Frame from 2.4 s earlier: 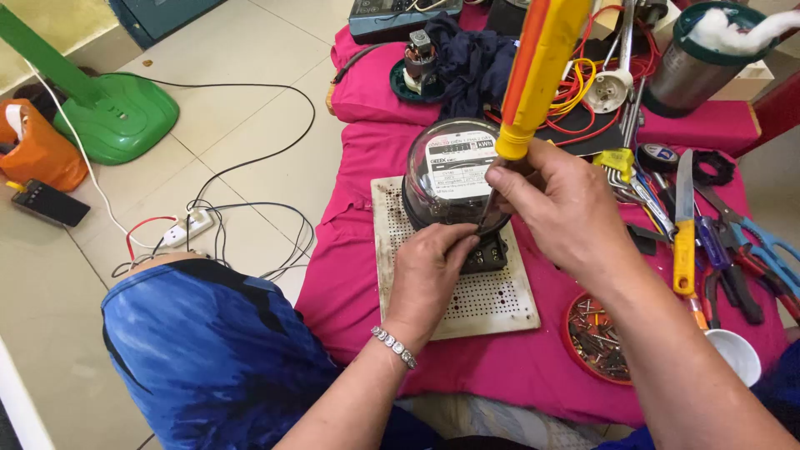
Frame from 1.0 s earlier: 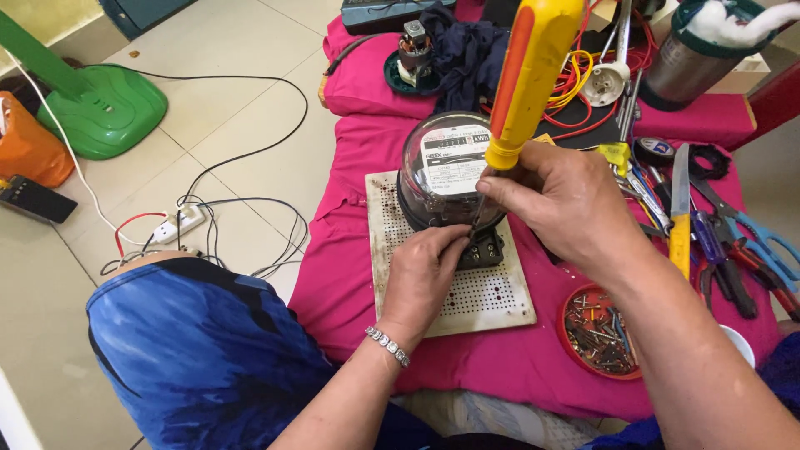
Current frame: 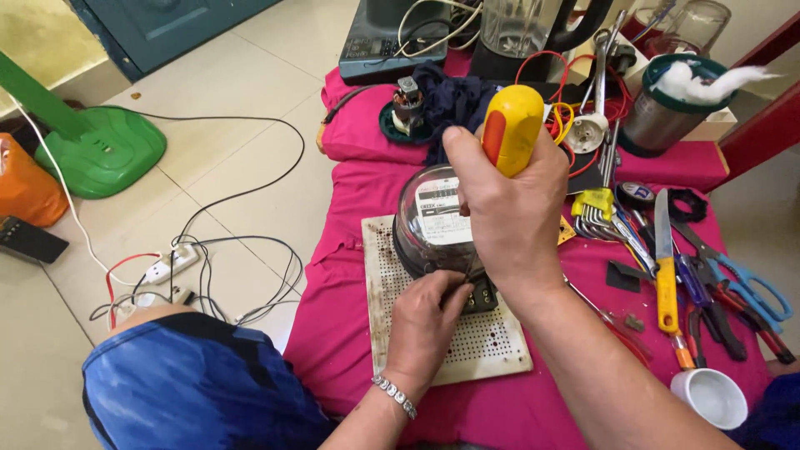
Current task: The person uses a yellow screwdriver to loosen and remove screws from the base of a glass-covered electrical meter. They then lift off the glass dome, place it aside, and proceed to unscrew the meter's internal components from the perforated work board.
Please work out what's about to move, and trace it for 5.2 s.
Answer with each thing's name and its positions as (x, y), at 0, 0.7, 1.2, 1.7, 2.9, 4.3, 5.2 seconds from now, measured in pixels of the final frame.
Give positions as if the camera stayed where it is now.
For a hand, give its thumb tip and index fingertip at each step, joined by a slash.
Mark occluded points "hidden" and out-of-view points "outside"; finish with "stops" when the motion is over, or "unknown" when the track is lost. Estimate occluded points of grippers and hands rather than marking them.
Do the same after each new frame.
yellow and red screwdriver: (502, 165) (480, 164) (476, 197) (526, 161) (471, 153) (508, 160) (480, 169)
right hand: (461, 137)/(473, 158) (430, 156)/(466, 113) (425, 221)/(446, 221) (489, 112)/(507, 129) (415, 135)/(448, 112) (464, 119)/(509, 88) (446, 162)/(448, 148)

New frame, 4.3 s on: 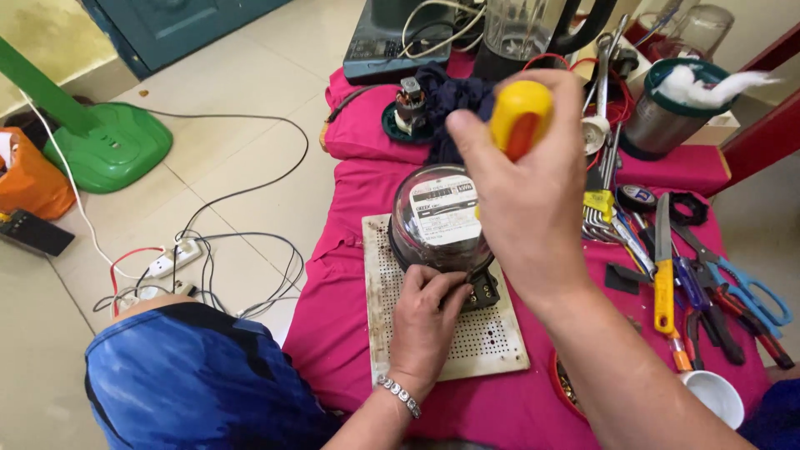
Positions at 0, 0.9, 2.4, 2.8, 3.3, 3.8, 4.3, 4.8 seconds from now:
yellow and red screwdriver: (506, 162) (478, 171) (472, 166) (493, 183) (500, 165) (489, 155) (500, 183) (485, 163)
right hand: (464, 121)/(508, 91) (445, 163)/(446, 149) (424, 143)/(427, 124) (446, 192)/(456, 191) (475, 126)/(477, 124) (455, 123)/(469, 117) (481, 215)/(486, 204) (452, 142)/(470, 126)

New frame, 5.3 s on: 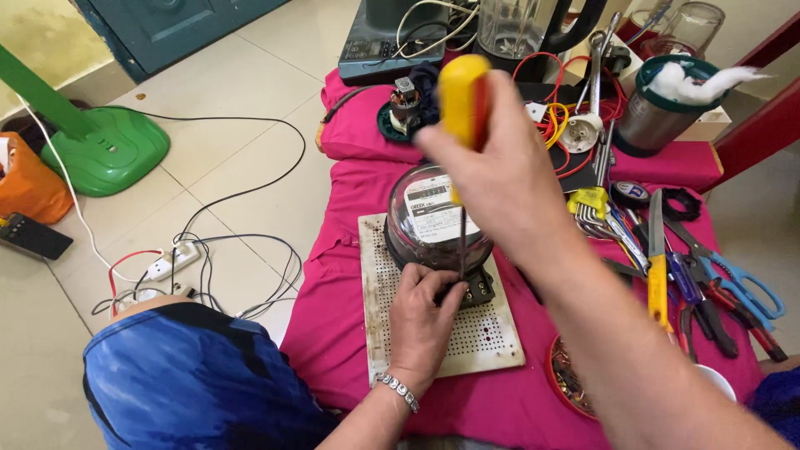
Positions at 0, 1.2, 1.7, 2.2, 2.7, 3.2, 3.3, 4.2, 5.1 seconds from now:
yellow and red screwdriver: (462, 144) (463, 166) (458, 184) (470, 175) (492, 149) (480, 184) (482, 176) (467, 151) (482, 166)
right hand: (429, 135)/(450, 96) (430, 161)/(417, 150) (407, 201)/(416, 208) (424, 163)/(419, 162) (452, 119)/(493, 70) (441, 188)/(452, 182) (452, 165)/(452, 161) (425, 124)/(456, 82) (436, 119)/(450, 123)

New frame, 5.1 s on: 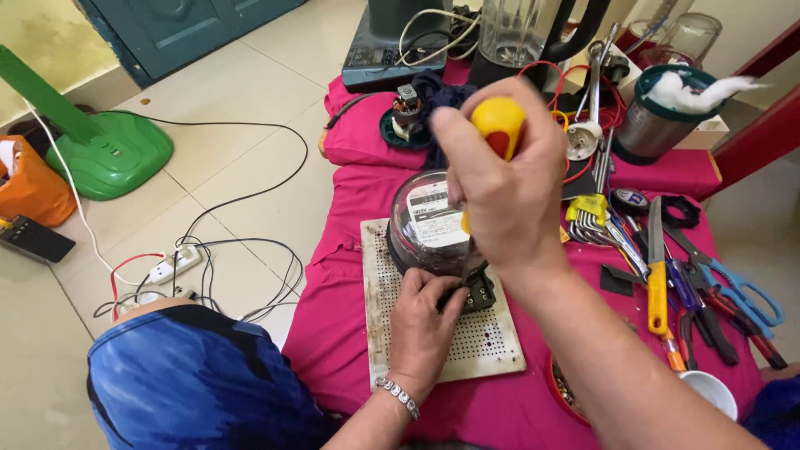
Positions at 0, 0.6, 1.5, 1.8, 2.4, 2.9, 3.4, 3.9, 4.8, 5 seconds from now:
yellow and red screwdriver: (488, 170) (481, 178) (469, 192) (474, 169) (468, 163) (464, 164) (479, 187) (471, 188) (482, 171) (455, 157)
left hand: (463, 294)/(457, 284) (463, 296)/(457, 287) (479, 274)/(466, 246) (480, 247)/(472, 235) (467, 244)/(463, 226) (471, 245)/(466, 234) (479, 258)/(475, 233) (480, 250)/(461, 263) (480, 257)/(476, 232) (465, 248)/(460, 239)
right hand: (444, 124)/(457, 129) (431, 149)/(450, 162) (436, 217)/(445, 200) (421, 152)/(461, 95) (419, 139)/(441, 109) (415, 122)/(429, 103) (451, 120)/(456, 151) (419, 159)/(443, 173) (445, 150)/(453, 156) (418, 148)/(455, 101)

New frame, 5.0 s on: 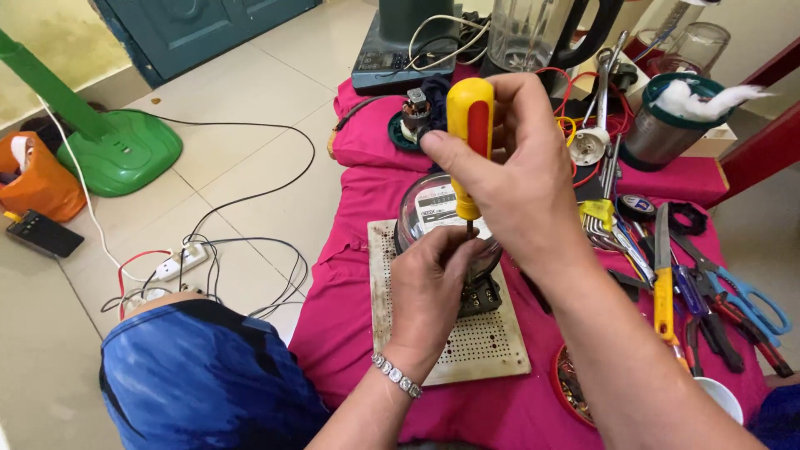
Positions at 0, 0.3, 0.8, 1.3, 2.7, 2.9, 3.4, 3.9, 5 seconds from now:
yellow and red screwdriver: (470, 155) (502, 170) (497, 163) (497, 161) (491, 176) (468, 160) (483, 157) (514, 170) (482, 155)
left hand: (476, 247)/(471, 238) (494, 257)/(491, 241) (487, 256)/(485, 234) (493, 258)/(485, 252) (486, 262)/(487, 243) (478, 257)/(476, 249) (481, 255)/(480, 242) (490, 258)/(492, 243) (483, 255)/(482, 243)
right hand: (436, 145)/(474, 99) (459, 139)/(478, 150) (464, 150)/(476, 132) (470, 149)/(477, 128) (448, 164)/(447, 149) (433, 163)/(461, 122) (449, 169)/(447, 139) (475, 146)/(477, 143) (465, 161)/(454, 118)

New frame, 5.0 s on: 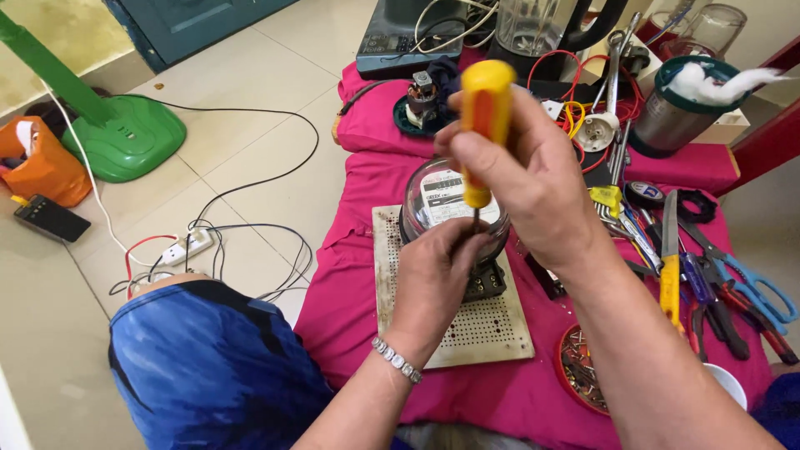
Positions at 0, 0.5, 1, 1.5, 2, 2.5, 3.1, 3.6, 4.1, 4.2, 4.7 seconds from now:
yellow and red screwdriver: (482, 140) (516, 146) (494, 149) (514, 141) (519, 149) (550, 145) (542, 141) (562, 150) (556, 147) (550, 152) (533, 144)
left hand: (485, 242)/(483, 229) (492, 250)/(498, 236) (485, 249)/(490, 236) (491, 250)/(491, 233) (490, 253)/(489, 240) (477, 255)/(489, 239) (491, 250)/(497, 228) (499, 251)/(501, 233) (502, 251)/(494, 245) (503, 252)/(488, 251) (496, 252)/(500, 230)
right hand: (465, 145)/(454, 102) (486, 160)/(494, 102) (481, 180)/(471, 116) (492, 178)/(493, 106) (491, 190)/(486, 135) (524, 192)/(523, 132) (522, 194)/(515, 133) (523, 194)/(527, 122) (512, 190)/(518, 133) (500, 194)/(510, 154) (494, 201)/(496, 162)

